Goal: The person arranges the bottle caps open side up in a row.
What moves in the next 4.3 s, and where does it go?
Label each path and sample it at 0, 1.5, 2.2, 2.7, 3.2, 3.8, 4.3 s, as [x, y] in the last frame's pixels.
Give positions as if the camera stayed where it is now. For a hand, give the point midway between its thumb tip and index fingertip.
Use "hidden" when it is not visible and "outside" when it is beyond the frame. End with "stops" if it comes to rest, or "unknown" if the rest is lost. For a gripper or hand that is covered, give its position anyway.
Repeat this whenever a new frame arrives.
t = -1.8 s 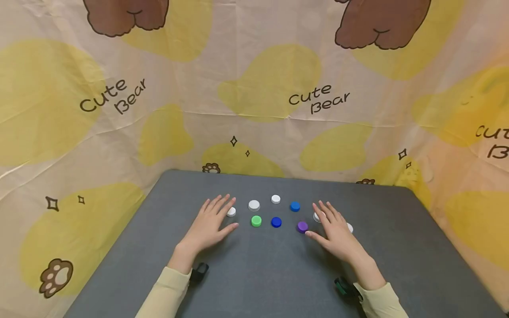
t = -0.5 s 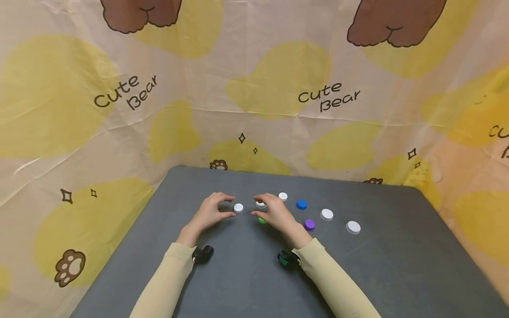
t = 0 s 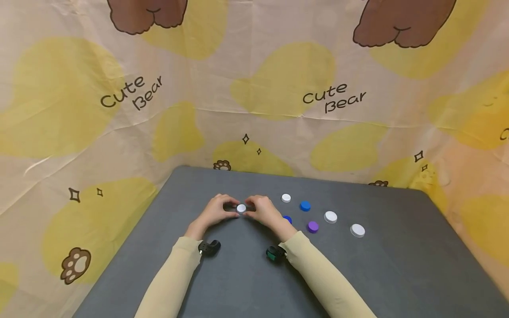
small white bottle cap: [241, 208] [241, 207] [243, 211] [245, 213] [246, 212] [245, 214] [240, 226]
left hand: [236, 209] [239, 208] [240, 212] [240, 212] [243, 214] [242, 217] [237, 229]
right hand: [241, 209] [240, 207] [241, 212] [243, 213] [245, 212] [245, 215] [238, 229]

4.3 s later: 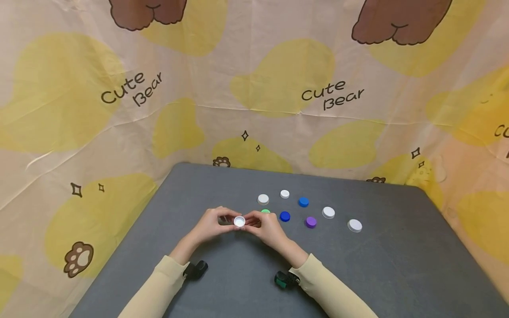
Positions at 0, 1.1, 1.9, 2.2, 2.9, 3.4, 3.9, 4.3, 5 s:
small white bottle cap: [239, 222] [217, 245] [212, 250] stops
left hand: [237, 224] [214, 247] [208, 252] [207, 253] [206, 253] [219, 237] [245, 222] [258, 213] [264, 215]
right hand: [238, 225] [217, 249] [212, 254] [211, 255] [211, 255] [227, 237] [255, 218] [265, 212] [264, 214]

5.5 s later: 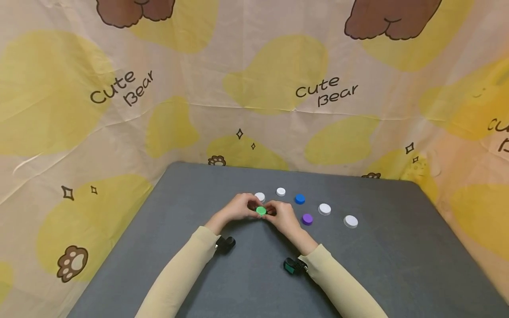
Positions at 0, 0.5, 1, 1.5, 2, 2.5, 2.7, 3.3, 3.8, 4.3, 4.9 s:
green bottle cap: [261, 211] [259, 212] [258, 214] [259, 215] [259, 218] [255, 222] [253, 228] [242, 242] [236, 248] [231, 252] [229, 254]
left hand: [259, 213] [257, 214] [256, 216] [255, 218] [256, 218] [251, 226] [250, 231] [239, 247] [232, 252] [227, 254] [226, 256]
right hand: [259, 213] [257, 214] [257, 215] [259, 214] [259, 214] [254, 226] [251, 231] [240, 246] [235, 252] [231, 255] [230, 257]

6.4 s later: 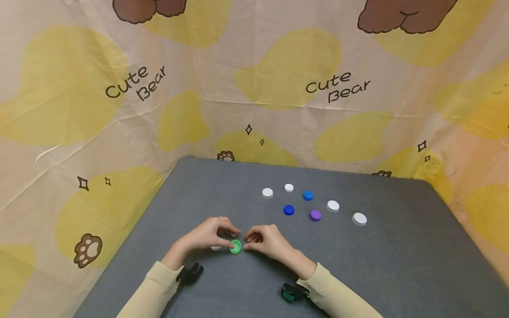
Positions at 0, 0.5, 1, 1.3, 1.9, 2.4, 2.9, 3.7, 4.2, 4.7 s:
left hand: [234, 241] [255, 221] [280, 207] [285, 207] [286, 211] [286, 210] [285, 208] [284, 208] [284, 207] [282, 212]
right hand: [241, 245] [265, 225] [290, 208] [292, 207] [288, 211] stops

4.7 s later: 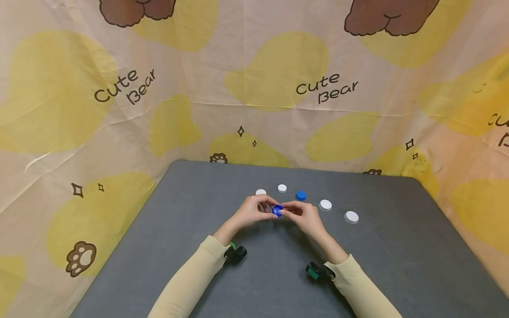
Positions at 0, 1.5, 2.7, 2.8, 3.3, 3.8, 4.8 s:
dark blue bottle cap: [278, 210] [259, 237] [254, 249] stops
left hand: [275, 212] [257, 239] [250, 251] [250, 251] [247, 253] [249, 243] [267, 197]
right hand: [277, 210] [258, 239] [253, 252] [252, 251] [252, 253] [256, 248] [279, 203]

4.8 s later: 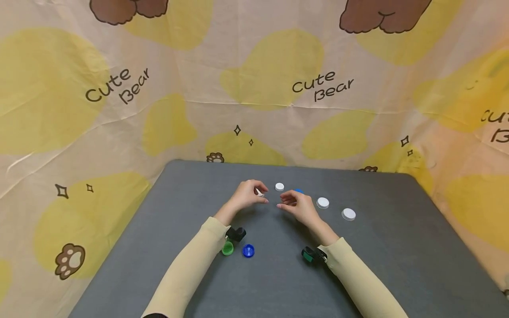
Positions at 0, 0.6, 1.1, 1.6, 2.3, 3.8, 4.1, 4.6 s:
white bottle cap: [258, 192] [258, 192] [260, 192] [261, 192] [265, 196] [273, 203] [271, 205] [271, 208]
left hand: [265, 196] [255, 192] [257, 194] [258, 194] [262, 197] [269, 202] [268, 205] [269, 208]
right hand: [276, 202] [263, 194] [261, 194] [261, 195] [265, 197] [273, 203] stops

